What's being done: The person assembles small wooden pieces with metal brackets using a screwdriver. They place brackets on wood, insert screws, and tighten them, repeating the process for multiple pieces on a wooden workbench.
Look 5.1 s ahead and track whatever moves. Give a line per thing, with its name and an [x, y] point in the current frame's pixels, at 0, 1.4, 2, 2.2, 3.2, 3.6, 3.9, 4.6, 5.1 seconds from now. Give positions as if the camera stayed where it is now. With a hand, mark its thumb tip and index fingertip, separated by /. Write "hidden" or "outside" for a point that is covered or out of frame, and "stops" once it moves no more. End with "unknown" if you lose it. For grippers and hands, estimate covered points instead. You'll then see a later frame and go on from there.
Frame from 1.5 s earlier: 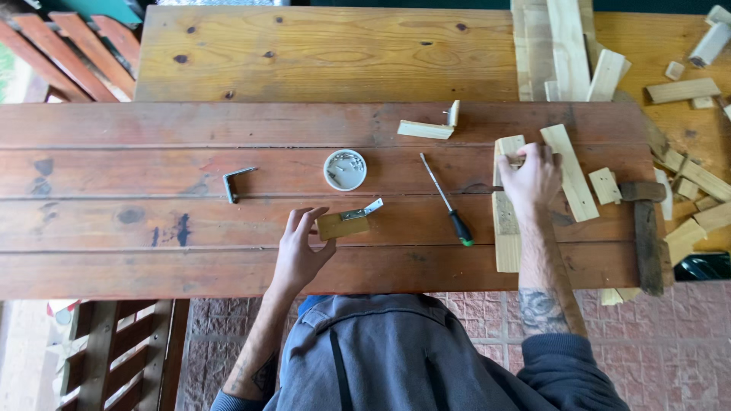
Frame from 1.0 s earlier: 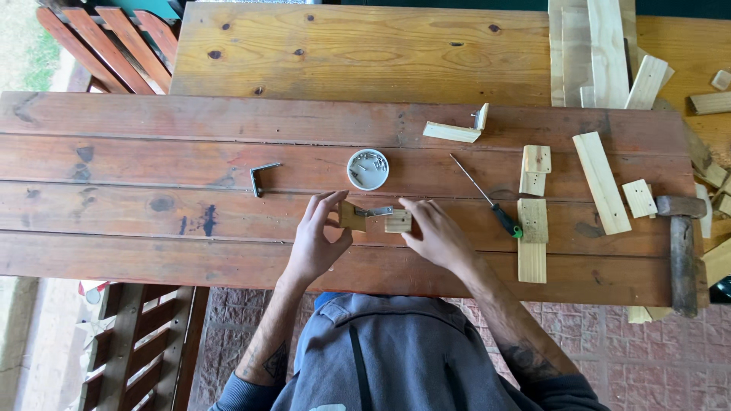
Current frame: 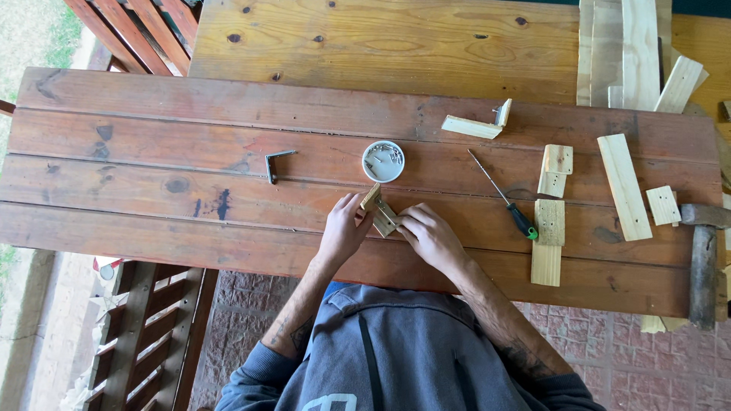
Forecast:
small metal screw: hidden hidden hidden hidden hidden hidden hidden [396, 161] [401, 199]
left hand: [371, 214]/[371, 198] [371, 215]/[366, 188] [371, 215]/[363, 196] [371, 218]/[369, 215] [381, 227]/[388, 220] [383, 226]/[388, 219] [383, 226]/[388, 219] [388, 223]/[386, 219] [392, 218]/[387, 217]
right hand: [398, 229]/[396, 224] [397, 226]/[396, 226] [396, 225]/[396, 224] [396, 225]/[395, 224] [396, 225]/[396, 220] [397, 224]/[397, 221] [409, 179]/[409, 175] [399, 164]/[402, 161] [406, 205]/[404, 199]

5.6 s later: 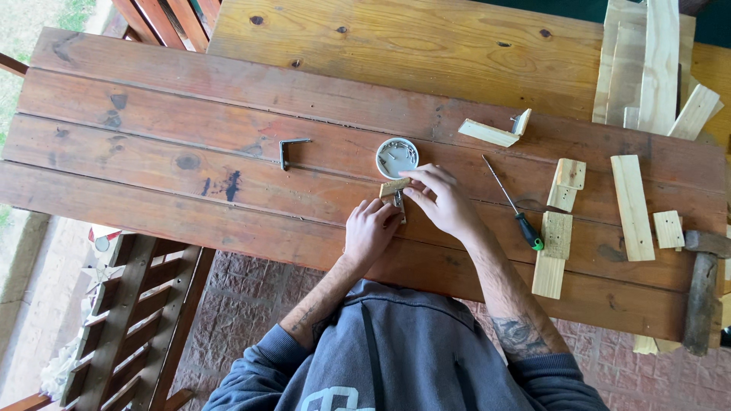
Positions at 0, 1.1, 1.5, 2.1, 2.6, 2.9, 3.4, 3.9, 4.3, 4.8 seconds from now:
small metal screw: hidden hidden hidden hidden hidden hidden hidden hidden [423, 210] [400, 202]
right hand: [405, 190]/[401, 173] [403, 185]/[398, 174] [401, 199]/[406, 189] [399, 197]/[398, 178] [403, 200]/[400, 168] [402, 197]/[399, 174] [408, 191]/[408, 168] [430, 224]/[435, 214] [428, 212]/[428, 209] [407, 203]/[403, 201]

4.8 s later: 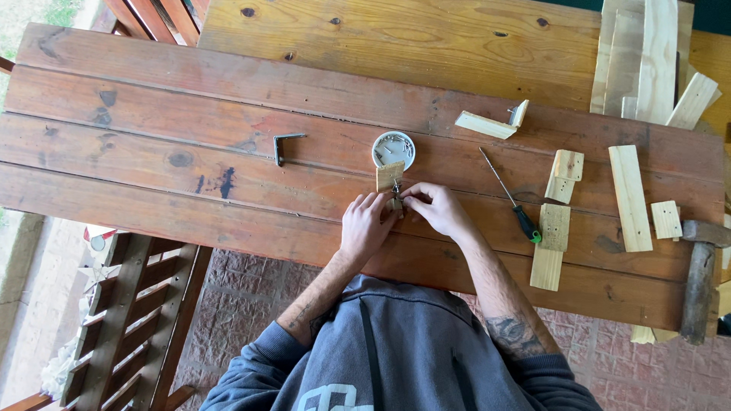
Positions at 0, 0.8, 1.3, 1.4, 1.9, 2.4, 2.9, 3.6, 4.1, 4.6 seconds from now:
black and green screwdriver: [514, 203] [514, 203] [514, 203] [514, 203] [514, 203] [498, 207] [451, 188] [418, 187] [414, 178] [406, 179]
right hand: [405, 198]/[401, 196] [397, 197]/[400, 197] [399, 218]/[400, 197] [399, 218]/[400, 198] [432, 201]/[430, 189] [509, 225]/[510, 200] [471, 193]/[492, 159] [429, 189]/[433, 160] [434, 174]/[436, 141] [410, 183]/[408, 164]

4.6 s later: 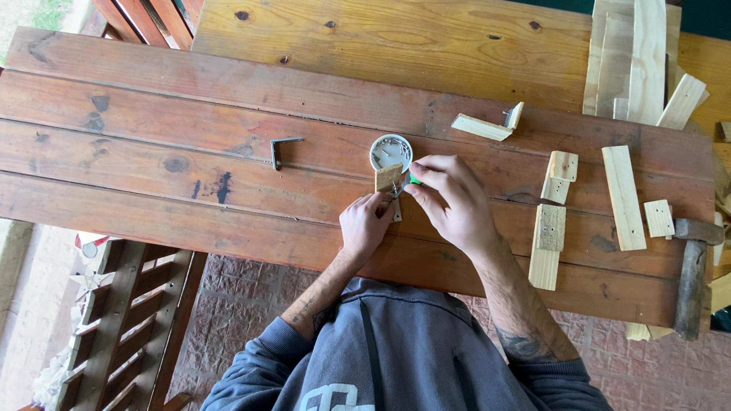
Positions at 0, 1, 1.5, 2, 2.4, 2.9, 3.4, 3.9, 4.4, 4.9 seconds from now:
black and green screwdriver: [409, 180] [400, 191] [395, 195] [403, 190] [404, 184] [409, 184] [437, 179] [418, 202] [420, 201] [425, 199]
right hand: [412, 185]/[410, 165] [403, 195]/[399, 178] [401, 200]/[394, 187] [408, 194]/[400, 179] [408, 188]/[406, 173] [413, 186]/[410, 168] [437, 182]/[431, 162] [412, 205]/[407, 195] [406, 203]/[407, 192] [407, 198]/[411, 194]

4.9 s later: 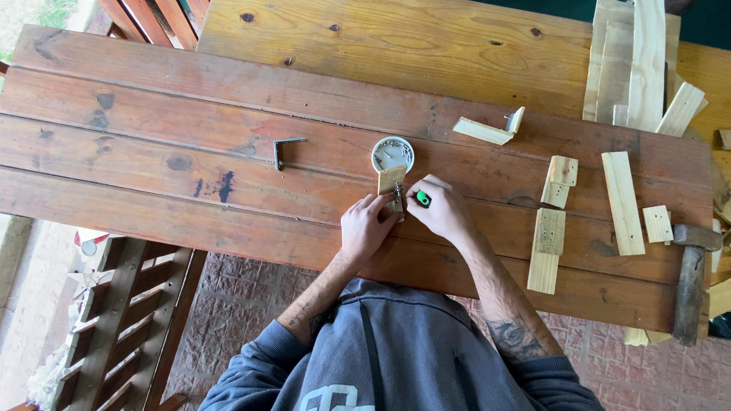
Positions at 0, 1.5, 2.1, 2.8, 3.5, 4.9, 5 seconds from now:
black and green screwdriver: [425, 201] [431, 199] [420, 205] [418, 214] [418, 215] [440, 193] [441, 195]
right hand: [407, 200]/[411, 196] [410, 199]/[407, 193] [403, 205]/[403, 199] [408, 213]/[401, 203] [405, 217]/[400, 203] [432, 194]/[428, 164] [429, 195]/[425, 159]

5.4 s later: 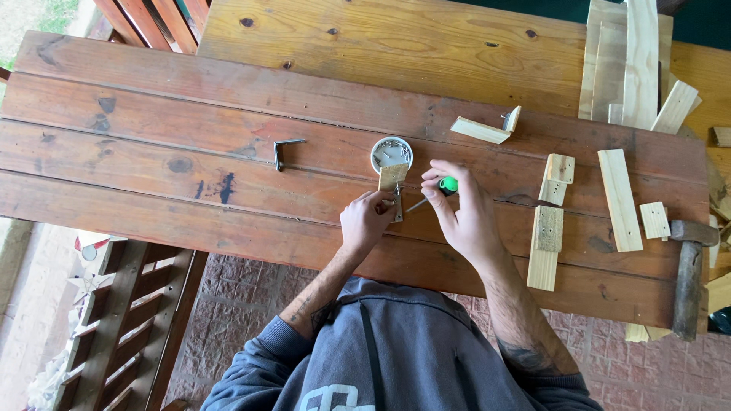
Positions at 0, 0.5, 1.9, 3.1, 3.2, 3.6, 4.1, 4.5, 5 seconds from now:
black and green screwdriver: [437, 192] [422, 188] [401, 186] [410, 185] [409, 186] [408, 188] [408, 189] [411, 186] [408, 179]
right hand: [425, 187]/[432, 160] [412, 188]/[417, 165] [398, 193]/[395, 170] [408, 186]/[408, 168] [407, 187]/[407, 170] [409, 190]/[408, 174] [412, 191]/[411, 176] [407, 188]/[410, 167] [408, 184]/[407, 159]

